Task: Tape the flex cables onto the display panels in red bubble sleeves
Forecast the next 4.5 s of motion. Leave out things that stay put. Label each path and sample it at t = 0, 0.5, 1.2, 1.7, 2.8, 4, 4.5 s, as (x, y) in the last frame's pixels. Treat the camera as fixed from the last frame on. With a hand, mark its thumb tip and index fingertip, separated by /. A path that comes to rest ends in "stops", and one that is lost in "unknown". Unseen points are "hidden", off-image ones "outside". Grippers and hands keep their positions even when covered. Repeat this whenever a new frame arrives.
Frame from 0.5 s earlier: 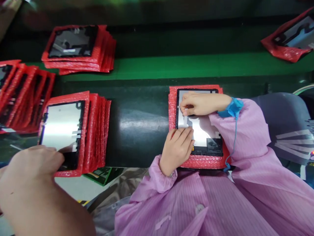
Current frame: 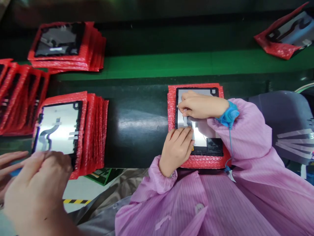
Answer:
small piece of tape: hidden hidden hidden outside (199, 104) (198, 104) (197, 106)
left hand: (193, 140)/(194, 131) (192, 140)/(192, 132) (197, 130)/(195, 120) (196, 130)/(196, 119) (196, 125)/(197, 114) (198, 123)/(196, 118) (197, 124)/(196, 118)
right hand: (183, 113)/(188, 116) (199, 94)/(201, 89) outside outside (201, 102)/(202, 110) (200, 104)/(200, 111) (200, 103)/(207, 106)

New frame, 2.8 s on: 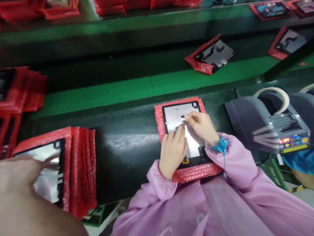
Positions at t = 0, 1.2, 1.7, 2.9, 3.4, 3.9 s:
display panel on red bubble sleeve: (186, 134) (186, 134) (186, 134) (134, 148) (158, 152) (158, 152)
left hand: (185, 138)/(184, 127) (187, 136)/(185, 131) (186, 136)/(184, 130) (115, 149)/(110, 144) (152, 53)/(149, 53) unknown
right hand: (186, 117)/(188, 123) (185, 118)/(186, 123) (185, 116)/(192, 118) (205, 130)/(202, 129) (217, 120)/(213, 122) (218, 119)/(213, 122)

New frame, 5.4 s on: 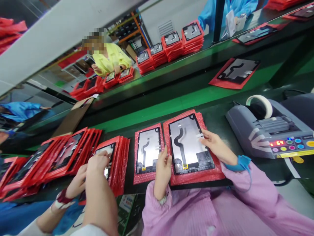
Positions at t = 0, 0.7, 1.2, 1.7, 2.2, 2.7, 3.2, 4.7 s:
display panel on red bubble sleeve: (190, 144) (192, 152) (192, 152) (192, 152) (192, 152) hidden hidden hidden
display panel on red bubble sleeve: (236, 71) (236, 71) (229, 75) (224, 78) (204, 84) (190, 138) (189, 140) (189, 140)
strip of white tape: (292, 168) (292, 168) (292, 168) (292, 168) (292, 168) (292, 168) (292, 168) (176, 140)
left hand: (173, 155)/(171, 147) (192, 88)/(192, 90) unknown
right hand: (197, 139)/(194, 132) (208, 133)/(204, 132) (209, 135)/(205, 134) (211, 133)/(207, 132) (235, 121)/(216, 120) (206, 145)/(201, 138) (201, 146)/(198, 138) (176, 136)/(177, 138)

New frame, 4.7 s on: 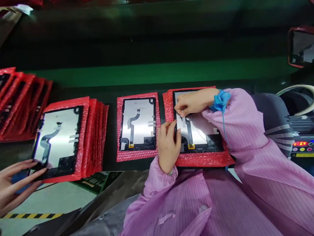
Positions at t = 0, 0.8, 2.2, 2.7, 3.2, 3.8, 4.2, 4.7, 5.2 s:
small piece of tape: hidden hidden hidden hidden (200, 103) (194, 107) (194, 107) (194, 108) hidden
left hand: (179, 130)/(178, 120) (184, 135)/(186, 131) (195, 131)/(199, 119) (198, 131)/(200, 120) (200, 127)/(198, 117) (198, 124)/(197, 117) (197, 124)/(197, 115) (196, 123)/(197, 117) (174, 117)/(170, 115)
right hand: (183, 115)/(183, 117) (189, 98)/(188, 91) unknown

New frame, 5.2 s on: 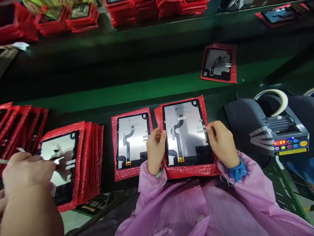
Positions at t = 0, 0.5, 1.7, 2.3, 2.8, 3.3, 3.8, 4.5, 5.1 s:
display panel on red bubble sleeve: (187, 133) (159, 135) (133, 141) stops
display panel on red bubble sleeve: (218, 64) (218, 64) (208, 65) (201, 68) (191, 61) (185, 140) (184, 136) stops
strip of white tape: (280, 164) (280, 164) (280, 164) (280, 164) (280, 164) (280, 164) (280, 163) (179, 143) (174, 134)
left hand: (165, 130)/(162, 128) (138, 136)/(136, 131) (196, 62)/(192, 59) (195, 60)/(192, 58) (166, 57)/(170, 57) (161, 143)/(160, 131) (183, 155)/(188, 144) (181, 151)/(179, 141) (179, 155)/(178, 141)
right hand: (208, 126)/(207, 131) (185, 137)/(186, 132) (216, 121)/(212, 123) (217, 120)/(212, 122) (223, 118)/(216, 111) (207, 157)/(203, 141) (284, 174)/(287, 178) (175, 140)/(182, 138) (171, 131)/(173, 131)

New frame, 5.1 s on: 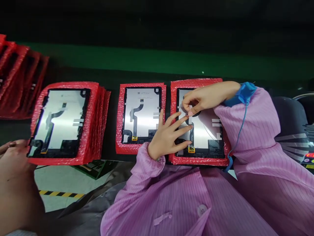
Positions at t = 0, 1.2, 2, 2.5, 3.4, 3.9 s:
left hand: (191, 141)/(193, 127) (188, 143)/(192, 128) (188, 142)/(189, 129) (190, 144)/(196, 133) (191, 134)/(197, 120) (191, 134)/(195, 120)
right hand: (188, 115)/(191, 115) (185, 119)/(189, 116) (184, 118)/(186, 107) (211, 97)/(209, 99) outside/(311, 170) outside

